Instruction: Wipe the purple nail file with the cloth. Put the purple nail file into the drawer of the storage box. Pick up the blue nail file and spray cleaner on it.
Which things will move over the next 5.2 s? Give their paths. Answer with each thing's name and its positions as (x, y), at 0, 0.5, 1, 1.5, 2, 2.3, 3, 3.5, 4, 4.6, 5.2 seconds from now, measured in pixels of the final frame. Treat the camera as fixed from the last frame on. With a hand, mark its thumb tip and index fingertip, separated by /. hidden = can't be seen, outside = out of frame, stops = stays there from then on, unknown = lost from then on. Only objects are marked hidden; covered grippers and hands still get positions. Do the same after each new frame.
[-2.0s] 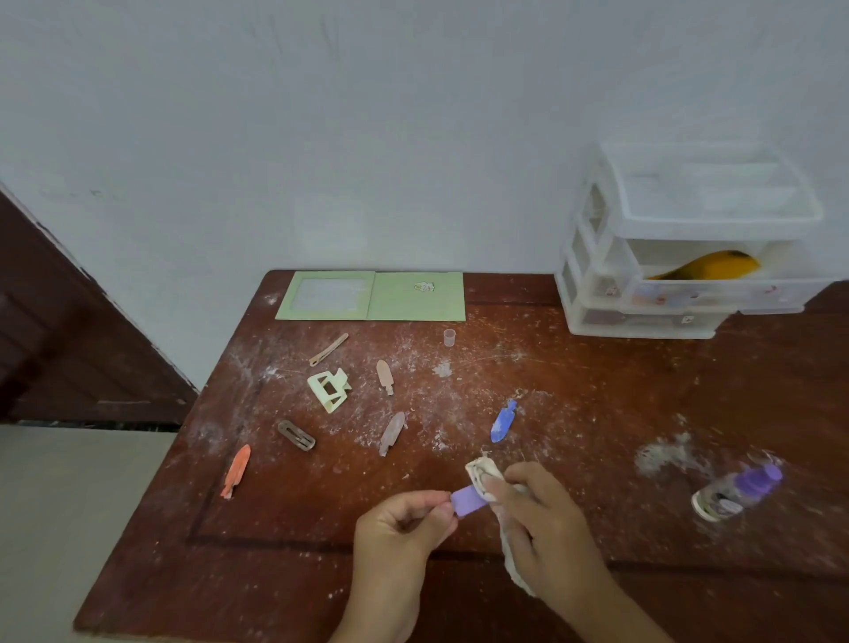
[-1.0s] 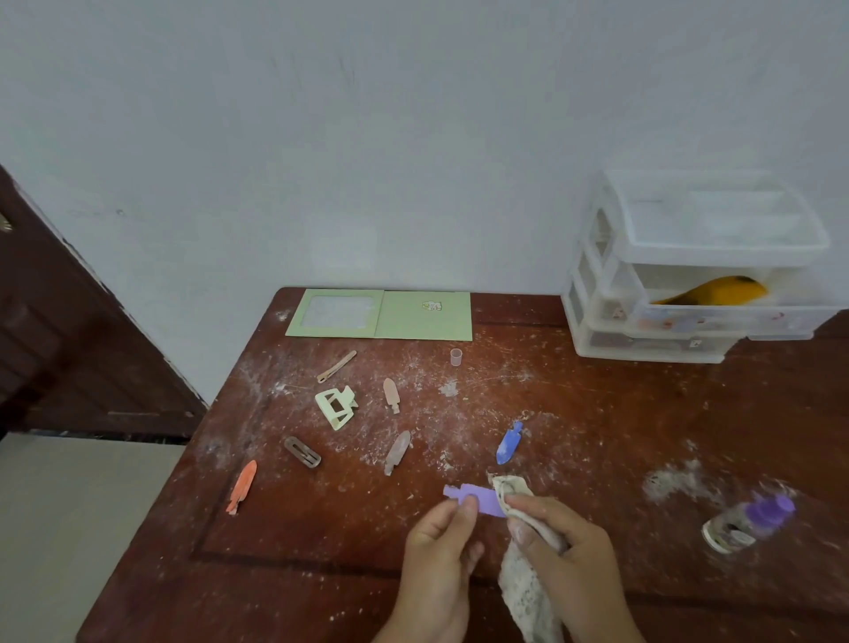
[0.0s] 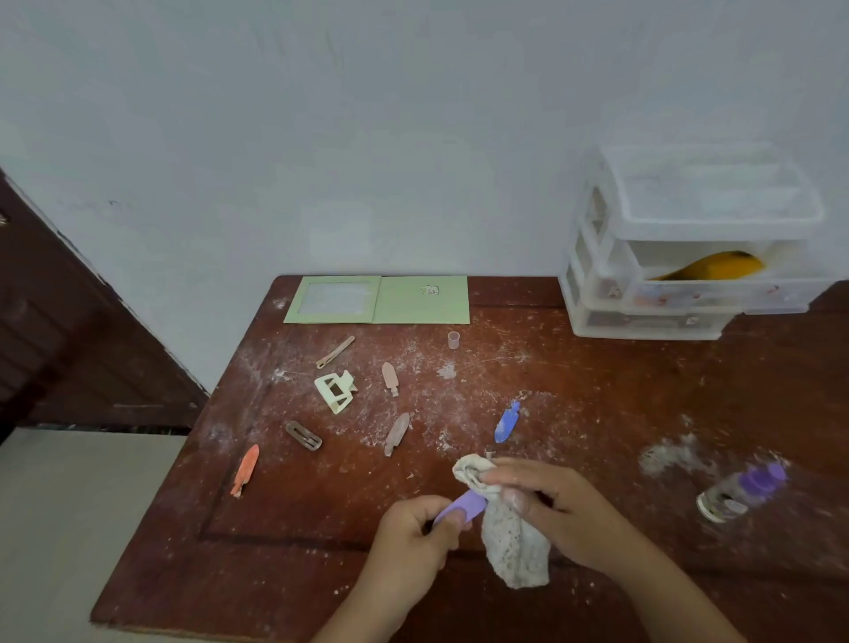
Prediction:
purple nail file (clip-shaped): (463, 509) (490, 524) (466, 503) (528, 395) (706, 256) (697, 271) hidden hidden hidden hidden hidden
blue nail file (clip-shaped): (507, 423) (507, 423) (507, 423) (507, 423) (507, 423) (507, 423) (507, 423) (503, 428) (499, 434) (445, 500) (457, 511)
off-white cloth: (508, 526) (515, 549) (564, 510) (576, 503) stops
small spray bottle with purple top: (739, 493) (739, 493) (739, 493) (739, 493) (739, 493) (739, 493) (739, 493) (700, 490) (686, 505) (542, 513) (484, 529)
left hand: (459, 506)/(471, 539) (495, 526)/(498, 571) (456, 512)/(473, 542) (517, 403)/(533, 397) (703, 248)/(706, 258) (695, 257)/(684, 249) (463, 477)/(444, 482) (523, 410)/(523, 391) (503, 408)/(514, 417) (443, 481)/(440, 485) (439, 506)/(453, 511)
right hand: (490, 486)/(464, 479) (499, 492)/(491, 490) (561, 448)/(557, 436) (626, 378)/(623, 374) (745, 290)/(737, 303) (732, 294)/(728, 310) (679, 538)/(730, 542) (689, 486)/(701, 465) (678, 493)/(683, 470) (518, 498)/(515, 445) (471, 521)/(449, 461)

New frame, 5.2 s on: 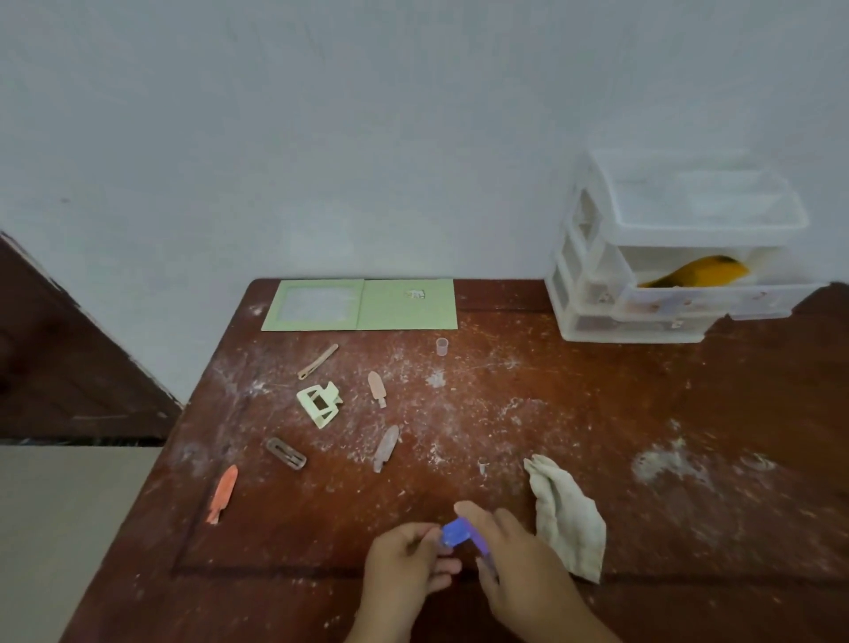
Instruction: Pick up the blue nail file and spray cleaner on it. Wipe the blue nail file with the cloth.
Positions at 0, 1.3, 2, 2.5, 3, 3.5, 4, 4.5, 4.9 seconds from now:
blue nail file (clip-shaped): (454, 533) (455, 530) (454, 536) (451, 523) (477, 524) (484, 515) (480, 525) (482, 518) (499, 536)
off-white cloth: (568, 518) (568, 518) (568, 518) (568, 518) (568, 518) (568, 518) (495, 519) (579, 516) (525, 559)
small spray bottle with purple top: (484, 553) (488, 563) (484, 553) (527, 530) (713, 503) (705, 518) stops
left hand: (434, 528)/(450, 534) (438, 533)/(449, 536) (444, 543)/(446, 534) (435, 535)/(431, 523) (452, 522)/(458, 513) (467, 533)/(471, 524) (472, 519)/(479, 512) (455, 519)/(463, 510) (482, 533)/(495, 528)
right hand: (471, 546)/(445, 480) (461, 562)/(451, 502) (456, 543)/(446, 484) (500, 561)/(506, 491) (676, 488)/(708, 490) (600, 505)/(608, 489) (489, 509)/(482, 481) (569, 484)/(552, 461) (514, 520)/(495, 494)

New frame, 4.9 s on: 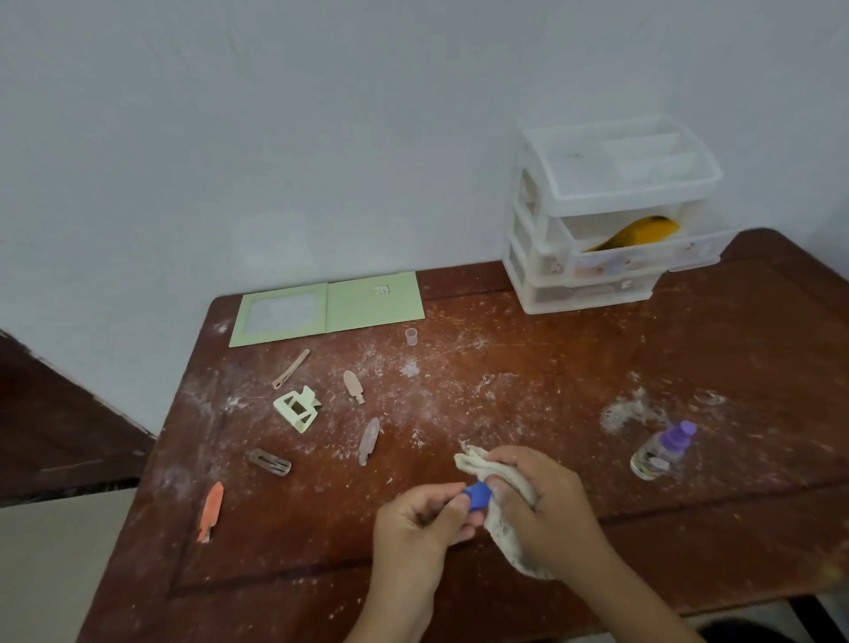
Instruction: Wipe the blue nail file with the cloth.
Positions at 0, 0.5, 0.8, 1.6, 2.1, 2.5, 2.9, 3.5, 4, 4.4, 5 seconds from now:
blue nail file (clip-shaped): (478, 496) (463, 480) (461, 494) (482, 477) (494, 467) (491, 462) (488, 457) (475, 481) (471, 469) (471, 449) (474, 486)
off-white cloth: (503, 512) (546, 479) (481, 497) (487, 492) (520, 483) (509, 498) (544, 486) (507, 489) (546, 469) (515, 489) (501, 470)
left hand: (463, 497)/(473, 490) (445, 496)/(446, 489) (445, 484)/(459, 480) (462, 478)/(478, 468) (479, 473)/(485, 462) (480, 481)/(505, 492) (457, 472)/(471, 465) (466, 494)/(475, 489) (447, 497)/(455, 498) (465, 466)/(469, 437) (457, 461)/(479, 481)
right hand: (489, 479)/(471, 460) (539, 456)/(527, 425) (476, 465)/(460, 448) (477, 473)/(456, 454) (517, 456)/(502, 437) (494, 473)/(479, 460) (538, 458)/(519, 436) (489, 464)/(478, 452) (535, 437)/(510, 429) (487, 450)/(497, 444) (473, 447)/(437, 413)

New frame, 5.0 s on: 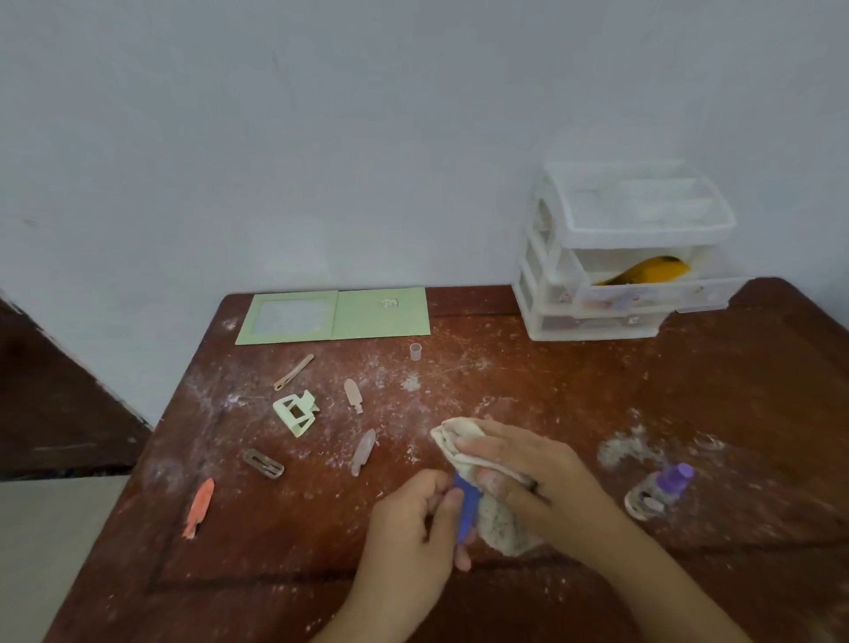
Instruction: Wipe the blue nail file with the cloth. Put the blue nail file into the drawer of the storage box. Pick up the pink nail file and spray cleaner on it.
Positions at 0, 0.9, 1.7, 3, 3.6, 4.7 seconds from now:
blue nail file (clip-shaped): (466, 506) (458, 514) (634, 260) (594, 277) stops
dusty pink nail file (clip-shaped): (363, 451) (363, 451) (363, 451) (363, 451) (360, 443) (340, 573)
off-white cloth: (494, 493) (526, 495) hidden (535, 492) stops
small spray bottle with purple top: (657, 493) (657, 493) hidden (582, 471) (459, 491) (367, 585)
left hand: (450, 480)/(471, 502) (448, 501)/(466, 517) (627, 247)/(621, 256) (390, 499)/(382, 462) (354, 454)/(351, 447) (326, 582)/(327, 568)
right hand: (468, 467)/(435, 430) (514, 465)/(514, 431) (665, 278)/(657, 309) (555, 467)/(568, 459) (437, 504)/(446, 472) (353, 587)/(338, 526)

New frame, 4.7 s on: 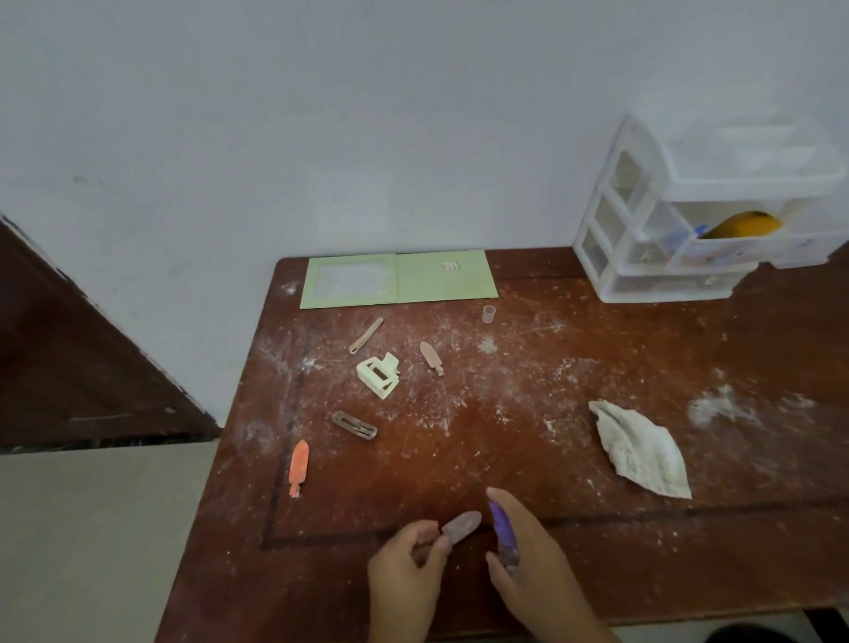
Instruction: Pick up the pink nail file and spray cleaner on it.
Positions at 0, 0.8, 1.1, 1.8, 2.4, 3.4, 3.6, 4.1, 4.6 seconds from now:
dusty pink nail file (clip-shaped): (458, 529) (461, 530) (463, 524) (479, 521) (464, 512) (472, 528) (474, 522) (487, 528) (555, 485)
small spray bottle with purple top: (505, 538) (491, 553) (499, 542) (507, 560) (535, 538) (510, 549) (519, 542) (600, 515) (819, 440)
left hand: (445, 538)/(441, 525) (448, 542)/(460, 540) (447, 542)/(453, 535) (464, 542)/(466, 534) (462, 541)/(468, 537) (463, 544)/(466, 533) (460, 542)/(465, 533) (468, 542)/(465, 530) (538, 503)/(539, 495)
right hand: (478, 541)/(481, 481) (480, 561)/(464, 512) (477, 553)/(468, 492) (475, 566)/(464, 520) (495, 536)/(513, 476) (487, 566)/(474, 504) (496, 556)/(491, 500) (538, 516)/(576, 453) (782, 428)/(820, 415)

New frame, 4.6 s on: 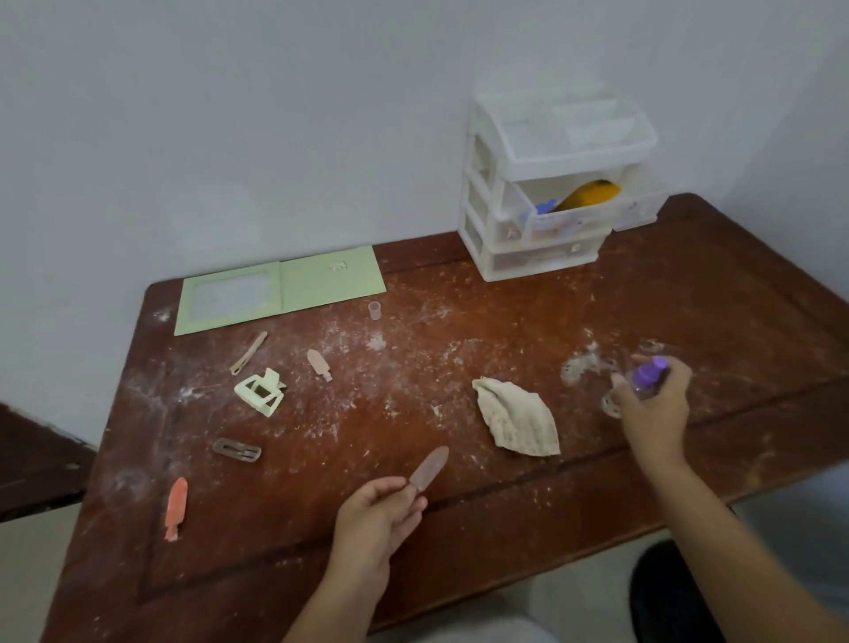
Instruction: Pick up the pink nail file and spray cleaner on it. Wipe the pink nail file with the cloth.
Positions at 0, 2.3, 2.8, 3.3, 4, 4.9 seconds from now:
dusty pink nail file (clip-shaped): (427, 471) hidden (436, 433) (433, 443) (429, 432) (419, 437)
off-white cloth: (517, 418) hidden (465, 422) (464, 430) (486, 416) (438, 459)
left hand: (412, 491)/(410, 484) (420, 435)/(434, 431) (426, 451)/(432, 446) (423, 458)/(433, 456) (422, 454)/(437, 450) (414, 456)/(427, 447)

